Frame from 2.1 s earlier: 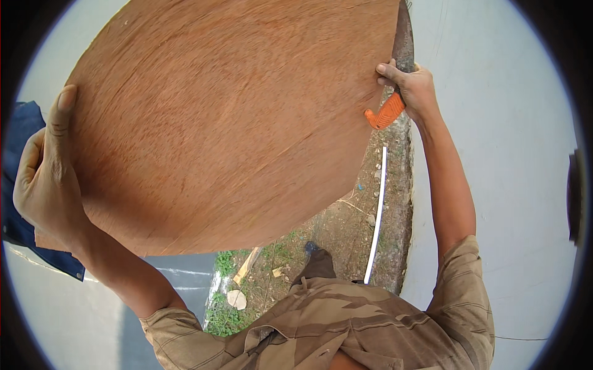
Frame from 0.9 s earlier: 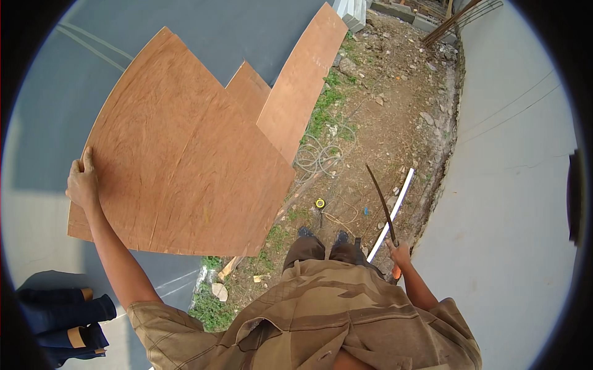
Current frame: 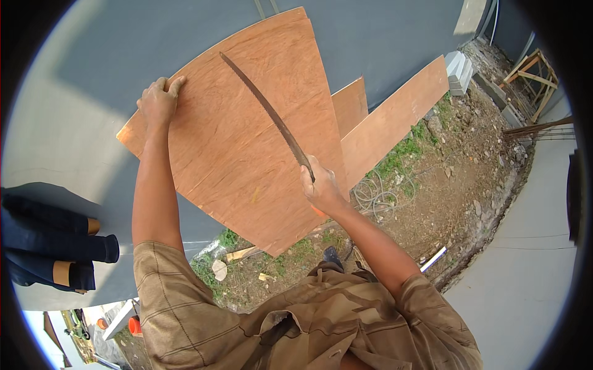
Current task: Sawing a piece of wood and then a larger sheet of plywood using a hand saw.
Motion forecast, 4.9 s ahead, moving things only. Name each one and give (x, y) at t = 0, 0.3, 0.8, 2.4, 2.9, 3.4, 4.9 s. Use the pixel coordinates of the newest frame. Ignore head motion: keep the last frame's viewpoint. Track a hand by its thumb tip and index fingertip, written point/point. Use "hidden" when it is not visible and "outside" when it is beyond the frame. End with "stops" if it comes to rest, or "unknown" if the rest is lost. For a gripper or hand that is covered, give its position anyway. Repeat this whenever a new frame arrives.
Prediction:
curved hand saw with orange handle: (285, 133) (283, 140) (299, 187) hidden (317, 241) (304, 234) (434, 260)
wide reddish plywood sheet: (250, 134) (249, 142) (247, 152) hidden hidden (231, 174) (243, 156)
right hand: (305, 172)/(305, 161) (303, 174)/(303, 162) (319, 221)/(319, 209) (328, 257)/(328, 254) (322, 250)/(323, 245) (311, 245)/(314, 246) (433, 273)/(433, 273)

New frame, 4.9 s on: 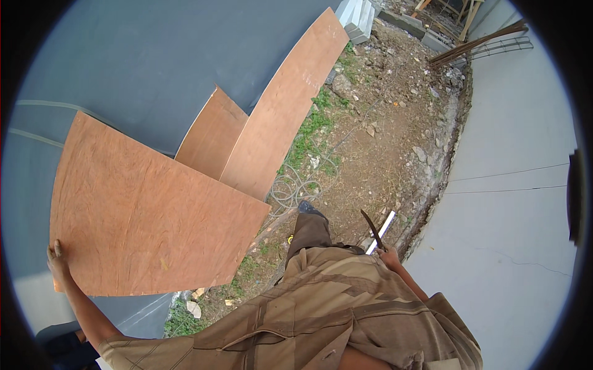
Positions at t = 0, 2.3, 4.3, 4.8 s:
curved hand saw with orange handle: (376, 236) (300, 95) hidden (96, 148)
wide reddish plywood sheet: (148, 217) (159, 195) (121, 210) (121, 210)
long plywood sheet with white markings: (283, 106) (278, 119) (177, 50) (139, 311)
left hand: (54, 240)/(47, 247) (87, 133)/(51, 164) unknown
right hand: (379, 250)/(379, 249) (302, 72)/(300, 75) outside (133, 145)/(133, 145)

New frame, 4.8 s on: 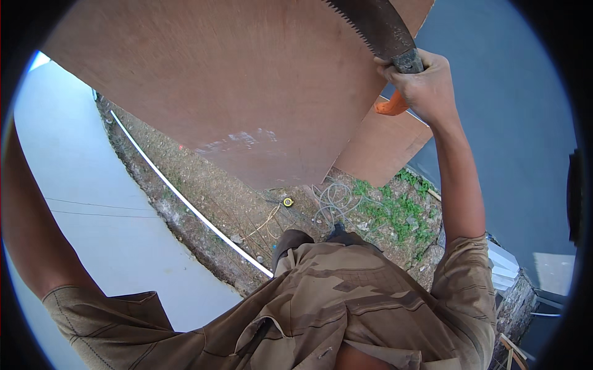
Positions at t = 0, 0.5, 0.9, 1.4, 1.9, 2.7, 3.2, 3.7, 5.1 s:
curved hand saw with orange handle: (385, 32) (262, 57) (342, 186) (353, 232) (315, 207) (318, 83) (445, 38) (421, 60) (300, 228)
long plywood sheet with white markings: (241, 65) (234, 28) (235, 3) (256, 1) (273, 5) outside outside outside (253, 15)
right hand: (389, 68)/(389, 67) (295, 96)/(297, 94) (322, 222)/(324, 224) (324, 252)/(325, 253) (291, 221)/(291, 226) (276, 109)/(292, 110) (406, 36)/(408, 45) (400, 56)/(388, 58) (287, 230)/(289, 235)

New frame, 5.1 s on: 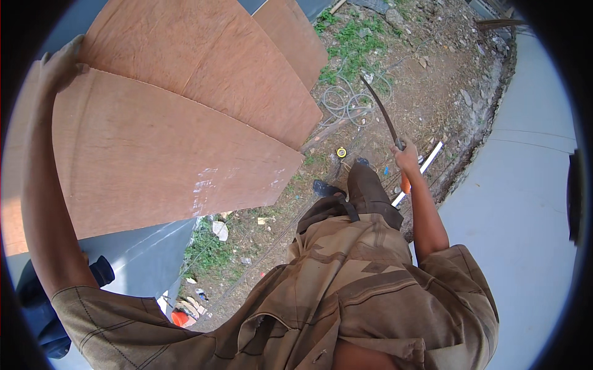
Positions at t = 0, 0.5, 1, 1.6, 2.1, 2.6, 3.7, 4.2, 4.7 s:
curved hand saw with orange handle: (391, 128) (376, 145) (405, 166) (384, 191) (384, 176) (360, 162) (319, 162) (311, 160) (308, 157)
long plywood sheet with white markings: (111, 153) (112, 156) (104, 158) (105, 157) (97, 159) (98, 159) hidden hidden (108, 144)
left hand: (75, 68)/(77, 42) (72, 73)/(75, 45) (77, 69)/(83, 33) (80, 55)/(78, 37) (74, 58)/(75, 36) (78, 71)/(74, 41) unknown
right hand: (392, 142)/(397, 142) (381, 160)/(385, 155) (402, 178)/(406, 176) (385, 199)/(390, 194) (385, 188)/(389, 184) (367, 186)/(367, 189) (324, 171)/(323, 174) (320, 173)/(321, 173) (317, 166)/(321, 166)

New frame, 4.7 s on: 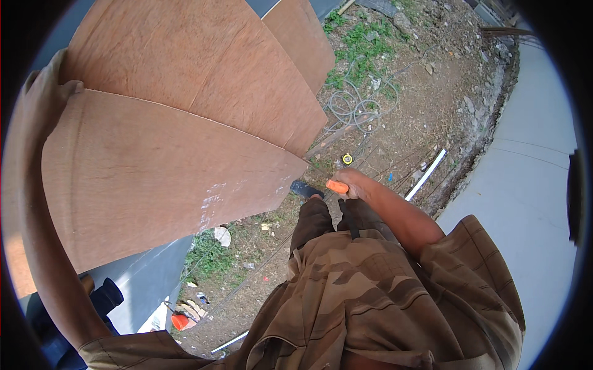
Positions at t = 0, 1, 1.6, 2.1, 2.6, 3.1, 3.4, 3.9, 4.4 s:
curved hand saw with orange handle: (320, 170) (304, 134) (235, 117) (210, 120) (219, 128) (278, 149) (303, 160) (340, 176) (317, 164)
long plywood sheet with white markings: (107, 166) (80, 183) (70, 186) (73, 187) (71, 196) (72, 189) (84, 183) (92, 181) (95, 179)
left hand: (62, 86)/(57, 53) (82, 76)/(69, 67) (76, 91)/(70, 69) (77, 96)/(73, 58) (75, 91)/(69, 66) (72, 97)/(68, 50) (69, 93)/(65, 50) (57, 95)/(56, 55) (56, 93)/(57, 52)
right hand: (329, 180)/(333, 180) (375, 223)/(373, 176) (317, 187)/(318, 141) (284, 169)/(275, 135) (272, 161)/(269, 137) (313, 173)/(312, 159) (328, 183)/(328, 171) (355, 193)/(357, 185) (342, 184)/(338, 174)

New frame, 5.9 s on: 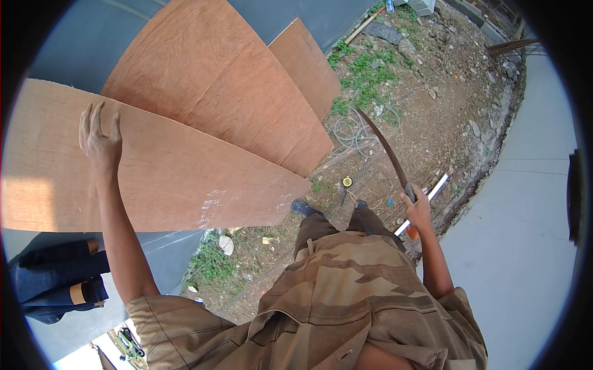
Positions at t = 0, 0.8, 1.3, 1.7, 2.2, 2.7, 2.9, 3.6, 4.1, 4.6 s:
curved hand saw with orange handle: (397, 166) (424, 193) (431, 165) (444, 129) (441, 103) (438, 105) (449, 113) (472, 118) (460, 100) (455, 94)
long plywood sheet with white markings: (125, 166) (120, 136) (114, 78) (80, 52) (67, 193) outside outside outside outside outside
left hand: (113, 113)/(102, 102) (84, 222)/(90, 213) (67, 168)/(81, 157) (67, 177)/(78, 170) (127, 334)/(125, 315) unknown
right hand: (401, 196)/(405, 188) (416, 213)/(418, 214) (428, 180)/(432, 178) (442, 144)/(445, 143) (444, 121)/(446, 118) (440, 117)/(442, 119) (450, 125)/(452, 125) (472, 128)/(473, 128) (463, 115)/(463, 113) (457, 108)/(458, 109)

